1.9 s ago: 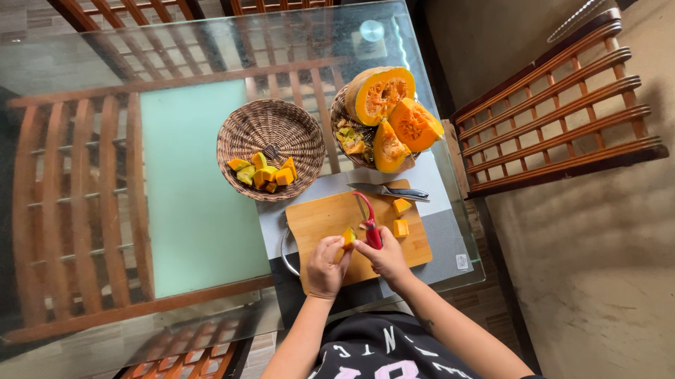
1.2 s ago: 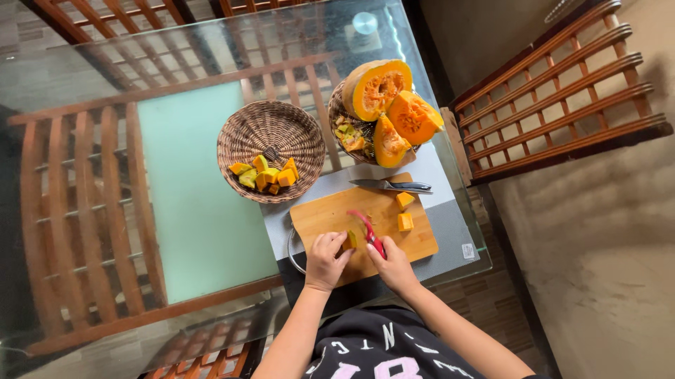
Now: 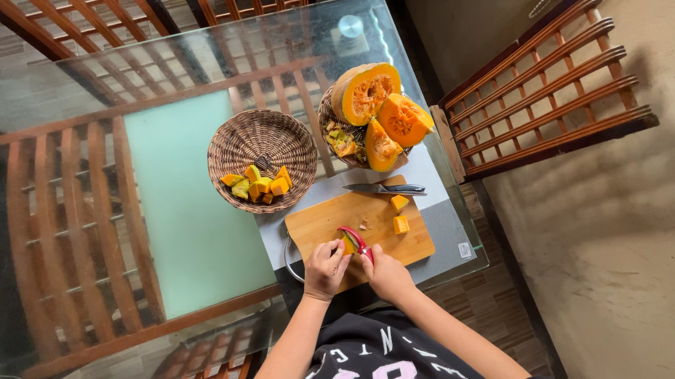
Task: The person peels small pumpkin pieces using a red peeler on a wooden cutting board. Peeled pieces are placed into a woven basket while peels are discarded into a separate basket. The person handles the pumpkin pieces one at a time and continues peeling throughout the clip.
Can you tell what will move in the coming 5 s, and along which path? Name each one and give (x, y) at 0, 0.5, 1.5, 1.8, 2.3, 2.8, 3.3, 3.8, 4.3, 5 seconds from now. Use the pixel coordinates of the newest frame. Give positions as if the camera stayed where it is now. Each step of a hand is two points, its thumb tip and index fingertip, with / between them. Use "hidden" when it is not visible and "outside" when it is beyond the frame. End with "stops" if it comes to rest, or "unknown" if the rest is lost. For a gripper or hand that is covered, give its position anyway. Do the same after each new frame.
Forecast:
left hand: (348, 256)/(342, 243) (349, 254)/(341, 239) (338, 259)/(332, 245) (336, 253)/(332, 238) (336, 251)/(333, 238) (334, 253)/(332, 238) stops
right hand: (363, 257)/(374, 256) (359, 258)/(374, 251) (359, 243)/(354, 246) (361, 260)/(363, 266) (357, 261)/(368, 267) (356, 257)/(366, 264) (352, 248)/(361, 254) (360, 258)/(367, 261) (356, 255)/(366, 255) (366, 253)/(379, 247)

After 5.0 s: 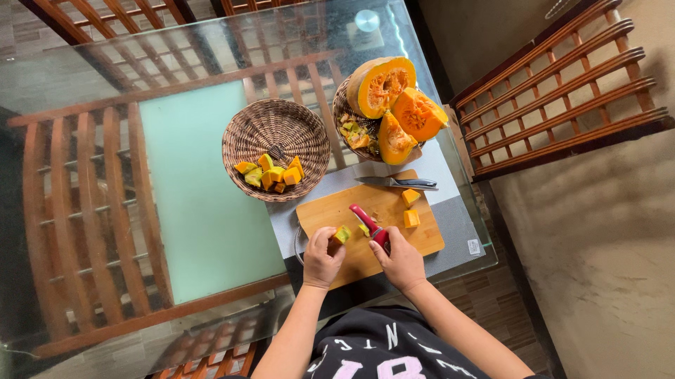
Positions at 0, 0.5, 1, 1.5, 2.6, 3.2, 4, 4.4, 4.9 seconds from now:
red peeler: (374, 230) (365, 241) (364, 240) (365, 241) (360, 252) (362, 248) (361, 244) (359, 240) (357, 235)
left hand: (342, 244)/(334, 231) (341, 246)/(336, 234) (342, 245)/(339, 231) (345, 247)/(341, 231) (347, 247)/(339, 242) stops
right hand: (371, 244)/(384, 239) (363, 253)/(375, 248) (364, 253)/(376, 250) (364, 251)/(374, 248) (359, 264)/(370, 264) (363, 262)/(375, 261) (365, 257)/(374, 251) (367, 255)/(370, 237) (365, 248)/(366, 229)

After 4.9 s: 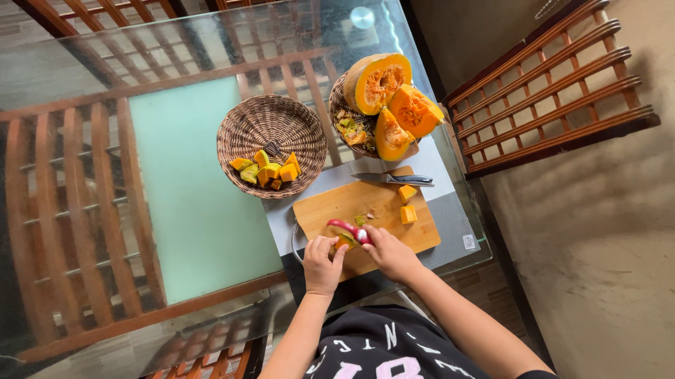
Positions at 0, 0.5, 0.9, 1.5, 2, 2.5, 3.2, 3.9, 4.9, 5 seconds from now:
red peeler: (356, 234) (379, 231) (389, 216) (364, 213) (368, 211) (372, 211) (381, 209) (356, 208) (376, 188) (376, 193)
small pumpkin piece: (342, 242) (346, 241) (319, 220) stops
bunch of pumpkin peel scraps: (364, 219) (364, 219) (364, 219) (356, 227) (357, 231) (355, 235) (345, 229) (326, 222) hidden hidden
left hand: (345, 246)/(336, 242) (357, 252)/(338, 234) (328, 232)/(324, 216) (361, 237)/(354, 215) (355, 238)/(352, 217) (350, 232)/(351, 221) (353, 227)/(348, 216) (317, 214)/(324, 210) (349, 254)/(344, 248) (350, 255)/(345, 245)
right hand: (365, 247)/(366, 227) (382, 246)/(382, 233) (383, 234)/(388, 220) (364, 237)/(358, 221) (364, 239)/(359, 220) (359, 238)/(357, 228) (367, 239)/(362, 225) (354, 226)/(365, 216) (359, 215)/(367, 205) (360, 220)/(368, 209)

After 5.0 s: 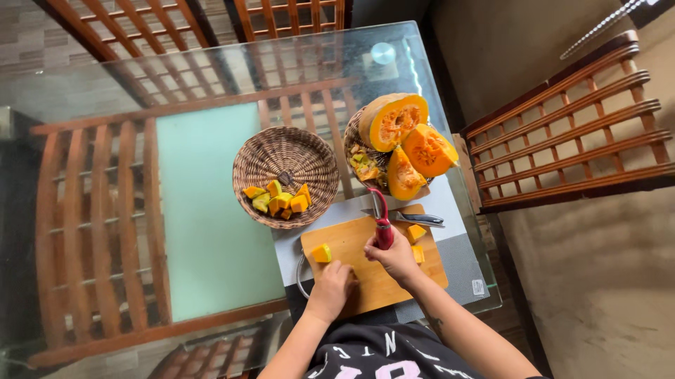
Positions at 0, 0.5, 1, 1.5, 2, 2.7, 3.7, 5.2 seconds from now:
red peeler: (383, 222) (389, 229) (391, 218) (392, 130) (396, 123) (366, 219) (402, 236) (376, 265)
small pumpkin piece: (322, 254) (322, 254) (322, 254) hidden hidden (324, 256) (294, 179) (294, 179)
small pumpkin piece: (417, 233) (417, 233) (417, 233) (417, 233) (417, 233) (417, 233) (417, 233) (354, 246)
left hand: (354, 282)/(350, 271) (359, 280)/(352, 268) (368, 268)/(364, 267) (371, 145)/(379, 147) (358, 139)/(375, 134) (337, 272)/(326, 244) (355, 219)/(354, 205) (359, 255)/(352, 238)
right hand: (366, 248)/(374, 237) (372, 254)/(380, 246) (371, 244)/(381, 234) (386, 152)/(394, 146) (383, 145)/(387, 138) (355, 243)/(361, 238) (384, 252)/(392, 249) (374, 279)/(380, 272)

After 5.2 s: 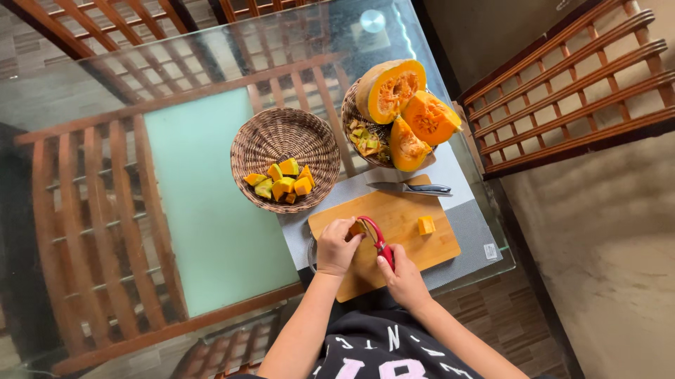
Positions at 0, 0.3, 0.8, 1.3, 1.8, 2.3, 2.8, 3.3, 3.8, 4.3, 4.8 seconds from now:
red peeler: (381, 244) (381, 243) (379, 243) (379, 238) (377, 231) (381, 232) (378, 232) (373, 226) (377, 229) (376, 224) (384, 223)
right hand: (380, 258)/(385, 251) (378, 259)/(387, 249) (377, 260)/(385, 252) (378, 253)/(387, 250) (376, 250)/(388, 243) (382, 250)/(392, 238) (378, 248)/(388, 240) (374, 242)/(386, 231) (381, 244)/(386, 234) (380, 240)/(386, 227) (385, 240)/(395, 226)

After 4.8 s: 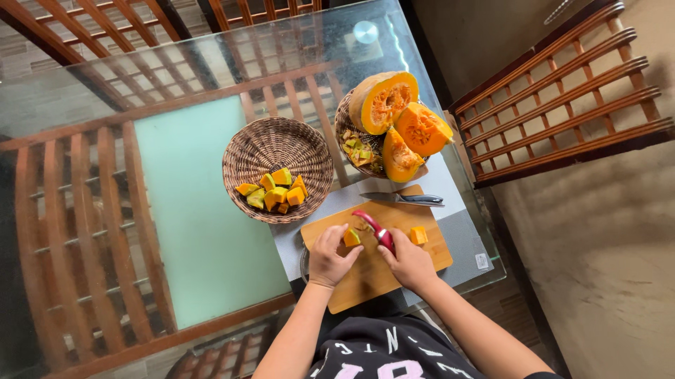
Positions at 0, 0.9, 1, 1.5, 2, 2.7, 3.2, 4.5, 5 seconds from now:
red peeler: (380, 232) (370, 223) (370, 221) (378, 247) (374, 260) (375, 256) (372, 249) (379, 261) (375, 256)
small pumpkin piece: (351, 238) (351, 242) (351, 241) (354, 256) (355, 257) (355, 251) stops
left hand: (358, 248)/(347, 227) (348, 257)/(343, 244) (347, 255)/(342, 243) (357, 265)/(354, 259) (360, 265)/(352, 248) (359, 264)/(359, 254) stops
right hand: (381, 249)/(390, 234) (373, 229)/(363, 227) (372, 228)/(362, 224) (377, 257)/(374, 251) (377, 271)/(384, 273) (376, 264)/(384, 264) (373, 261)/(382, 259) (379, 273)/(386, 274) (374, 268)/(384, 269)

